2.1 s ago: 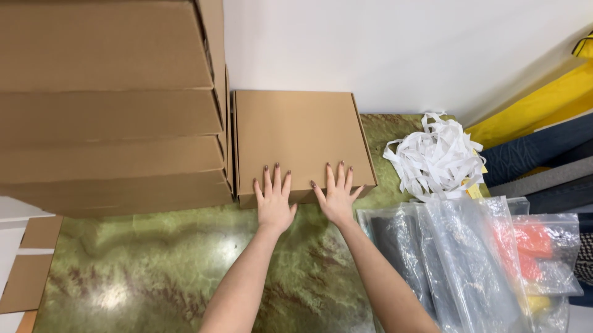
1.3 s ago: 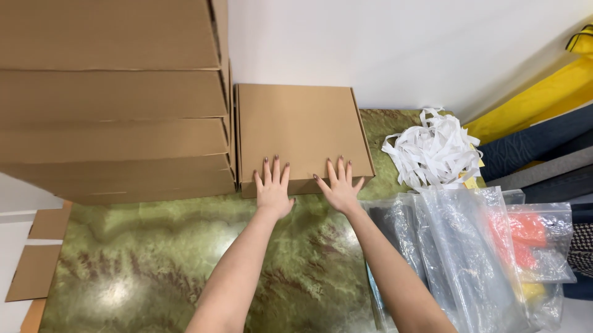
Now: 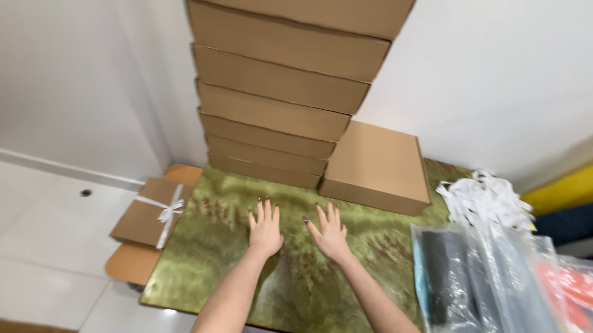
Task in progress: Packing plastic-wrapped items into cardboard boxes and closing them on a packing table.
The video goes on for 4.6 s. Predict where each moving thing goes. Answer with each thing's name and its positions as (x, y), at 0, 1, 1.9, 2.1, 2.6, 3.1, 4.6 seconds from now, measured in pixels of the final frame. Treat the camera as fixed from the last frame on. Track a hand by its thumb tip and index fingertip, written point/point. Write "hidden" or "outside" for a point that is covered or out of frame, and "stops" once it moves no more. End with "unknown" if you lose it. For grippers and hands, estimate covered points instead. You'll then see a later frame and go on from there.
brown cardboard mailer box with a small stain: hidden outside outside outside outside outside (270, 209)
left hand: (280, 235)/(276, 207) (184, 57)/(136, 16) outside outside outside outside (182, 221)/(192, 204)
right hand: (305, 220)/(316, 207) (334, 81)/(387, 53) outside outside outside outside (345, 269)/(350, 253)

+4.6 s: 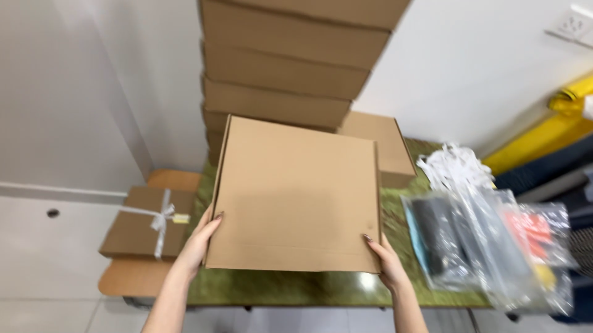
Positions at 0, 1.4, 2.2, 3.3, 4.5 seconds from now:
brown cardboard mailer box with a small stain: (296, 196) (349, 231) (342, 228) (338, 231) (347, 224)
left hand: (218, 218)/(218, 202) (318, 237)/(304, 236) (315, 267)/(301, 273) (329, 276)/(312, 288) (382, 225)/(359, 204)
right hand: (369, 242)/(368, 228) (423, 249)/(429, 248) (440, 274)/(435, 278) (452, 280)/(449, 282) (510, 231)/(514, 199)

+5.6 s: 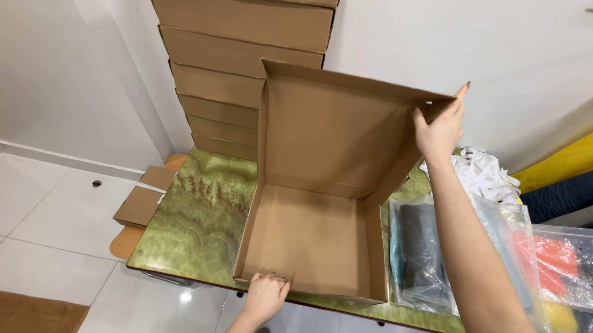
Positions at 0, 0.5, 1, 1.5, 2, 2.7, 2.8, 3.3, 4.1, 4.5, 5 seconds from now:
brown cardboard mailer box with a small stain: (320, 203) (319, 202) (313, 199) (318, 185) stops
clear plastic bag with light gray garment: (500, 248) (500, 248) (500, 248) (500, 248) (500, 248) (501, 247) (501, 245) (501, 250) (505, 254) (502, 263) (413, 274)
left hand: (289, 281)/(280, 297) (289, 282)/(279, 297) (317, 268)/(318, 267) (424, 255)/(423, 257) (474, 212)/(455, 217) (470, 191)/(447, 189) (477, 186)/(452, 186) (491, 198)/(469, 191) (487, 200)/(481, 195) (469, 203)/(460, 199) (344, 225)/(330, 231)
right hand: (416, 108)/(469, 85) (414, 117)/(463, 102) (449, 248)/(463, 236) (524, 330)/outside (516, 315)/(509, 322) (513, 317)/(507, 323) (512, 316)/(508, 325) (510, 317)/(506, 327) (529, 325)/(524, 328) outside (490, 313)/(488, 314)

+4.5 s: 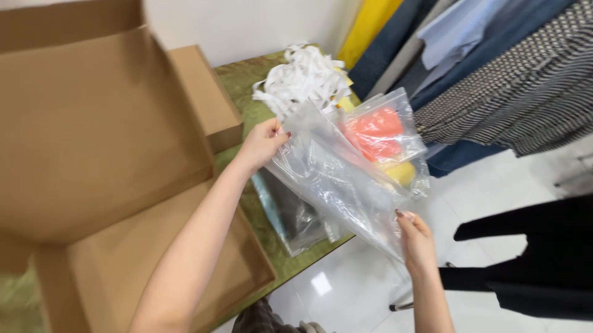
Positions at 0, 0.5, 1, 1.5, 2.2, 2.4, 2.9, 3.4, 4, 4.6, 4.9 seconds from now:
brown cardboard mailer box with a small stain: (116, 217) (116, 217) (116, 217) (116, 217) (116, 217) (116, 217) (140, 213) (146, 223) (154, 245) (160, 249) (165, 242)
clear plastic bag with light gray garment: (338, 180) (255, 278) (135, 271) (145, 255) (150, 270) (150, 270) (150, 270) (150, 270) hidden hidden hidden
left hand: (287, 137)/(276, 140) (144, 285)/(126, 313) (53, 323)/outside (96, 313)/(61, 307) outside outside outside outside outside outside outside
right hand: (400, 216)/(403, 223) (345, 240)/(343, 242) (217, 221)/(218, 223) (208, 213)/(218, 186) (182, 204)/(185, 174) (165, 150)/(186, 112) (192, 109)/(203, 121) (223, 171)/(229, 177) (256, 236)/(253, 205) (276, 274)/(254, 242) (276, 290)/(256, 246)

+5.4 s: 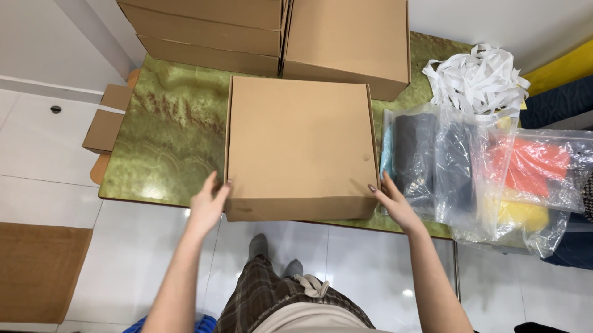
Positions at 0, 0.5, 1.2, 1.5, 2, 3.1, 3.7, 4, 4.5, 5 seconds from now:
brown cardboard mailer box with a small stain: (301, 144) (301, 145) (316, 117) (327, 94) (327, 79) (322, 68) (317, 75) (316, 74) (325, 105) (302, 149)
left hand: (230, 181)/(216, 173) (243, 179)/(220, 166) (176, 75)/(199, 78) (216, 64)/(214, 75) (211, 29)/(208, 48) (229, 26)/outside (292, 31)/(291, 19) (269, 20)/outside (240, 92)/(232, 58) (230, 177)/(222, 158)
right hand: (370, 188)/(385, 171) (354, 181)/(367, 169) (464, 116)/(423, 114) (454, 103)/(435, 112) (447, 66)/(444, 92) (432, 56)/(452, 14) (330, 39)/(332, 18) (352, 34)/(361, 15) (400, 106)/(466, 77) (357, 199)/(398, 162)

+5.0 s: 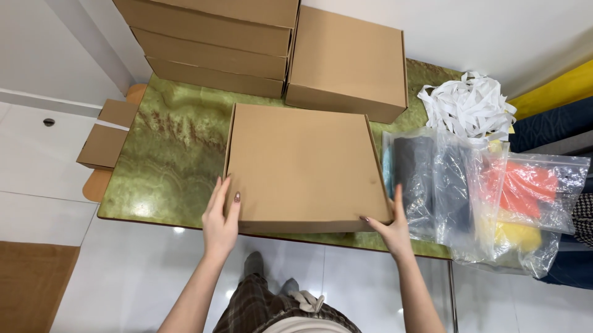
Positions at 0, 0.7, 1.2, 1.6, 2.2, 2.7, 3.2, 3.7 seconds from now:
brown cardboard mailer box with a small stain: (306, 168) (300, 171) (299, 174) (302, 184) (391, 161) (394, 76) (367, 50) (368, 29)
left hand: (237, 196)/(229, 177) (267, 166)/(256, 146) (233, 194)/(220, 184) (230, 207)/(228, 189) (302, 184)/(286, 151) (336, 62)/(316, 52) (362, 94)/(357, 63) (360, 87)/(354, 54)
right hand: (361, 219)/(400, 183) (312, 168)/(330, 146) (359, 193)/(360, 190) (374, 217)/(370, 204) (484, 210)/(475, 187) (466, 107)/(465, 103) (443, 78)/(449, 82) (392, 75)/(411, 62)

